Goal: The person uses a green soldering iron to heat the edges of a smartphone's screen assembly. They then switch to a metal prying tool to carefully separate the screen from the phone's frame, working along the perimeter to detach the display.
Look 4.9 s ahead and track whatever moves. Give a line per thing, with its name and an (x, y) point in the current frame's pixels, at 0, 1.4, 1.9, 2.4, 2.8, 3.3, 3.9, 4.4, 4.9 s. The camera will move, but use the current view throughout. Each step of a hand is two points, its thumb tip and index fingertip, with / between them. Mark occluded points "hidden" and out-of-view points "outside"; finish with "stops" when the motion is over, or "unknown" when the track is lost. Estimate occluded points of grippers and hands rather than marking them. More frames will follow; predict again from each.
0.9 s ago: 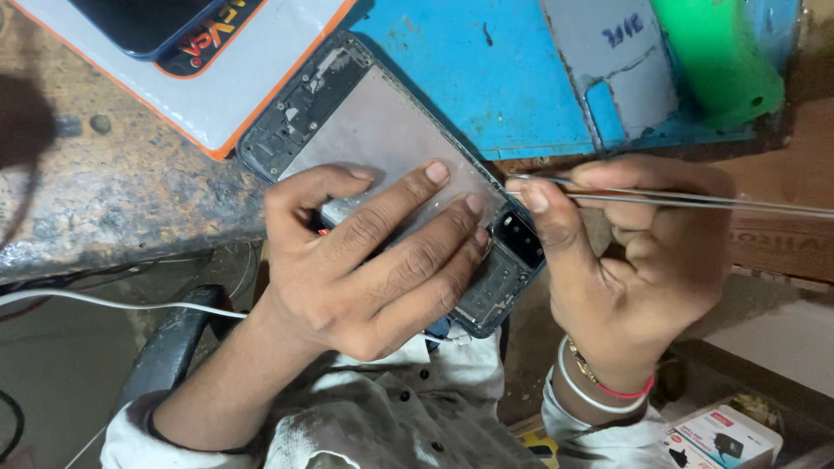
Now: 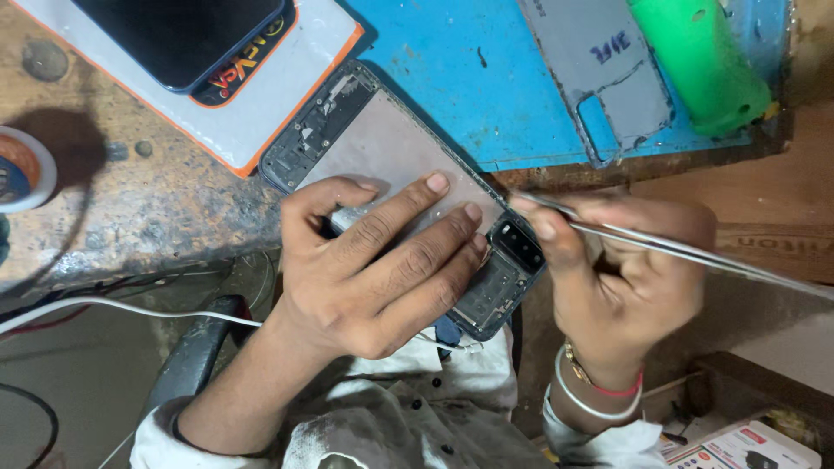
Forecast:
metal tweezers: (678, 249) (670, 334) (620, 352) (627, 333) (592, 300) (562, 274) (533, 246) (521, 205) (510, 157)
right hand: (557, 211)/(599, 203) (595, 281)/(623, 264) (585, 320)/(608, 308) (596, 303)/(607, 294) (561, 268)/(567, 261) (534, 250)/(542, 236) (500, 237)/(516, 201) (492, 193)/(498, 157) (482, 144)/(476, 111)

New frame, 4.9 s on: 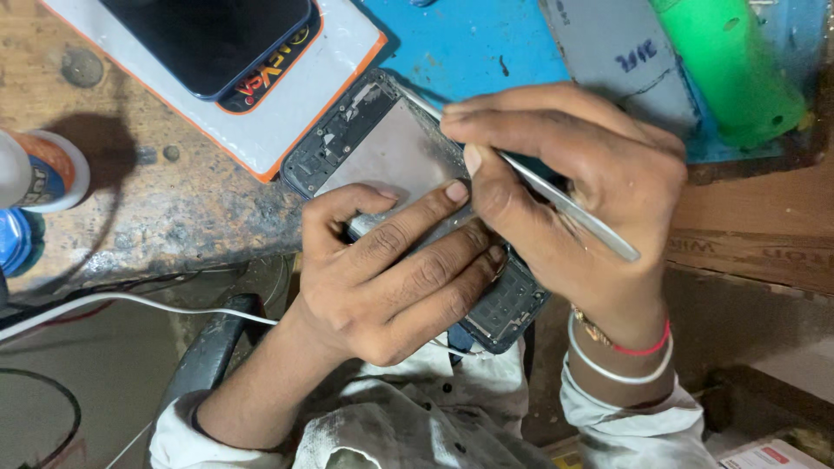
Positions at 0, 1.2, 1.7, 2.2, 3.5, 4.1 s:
metal tweezers: (519, 171) (548, 84) stops
opened smartphone with exposed internals: (414, 210) (443, 237) (460, 256) (451, 232) (473, 236) (467, 245)
blue-handled metal tool: hidden hidden hidden hidden (510, 118) (589, 20)
left hand: (468, 262)/(491, 255) (494, 287)/(502, 273) (487, 311)/(502, 301) (489, 288)/(495, 281) (489, 295)/(500, 286) (486, 305)/(502, 300)
right hand: (490, 161)/(483, 128) (770, 92)/(754, 27) outside outside (386, 136)/(401, 105) (453, 75)/(476, 68)

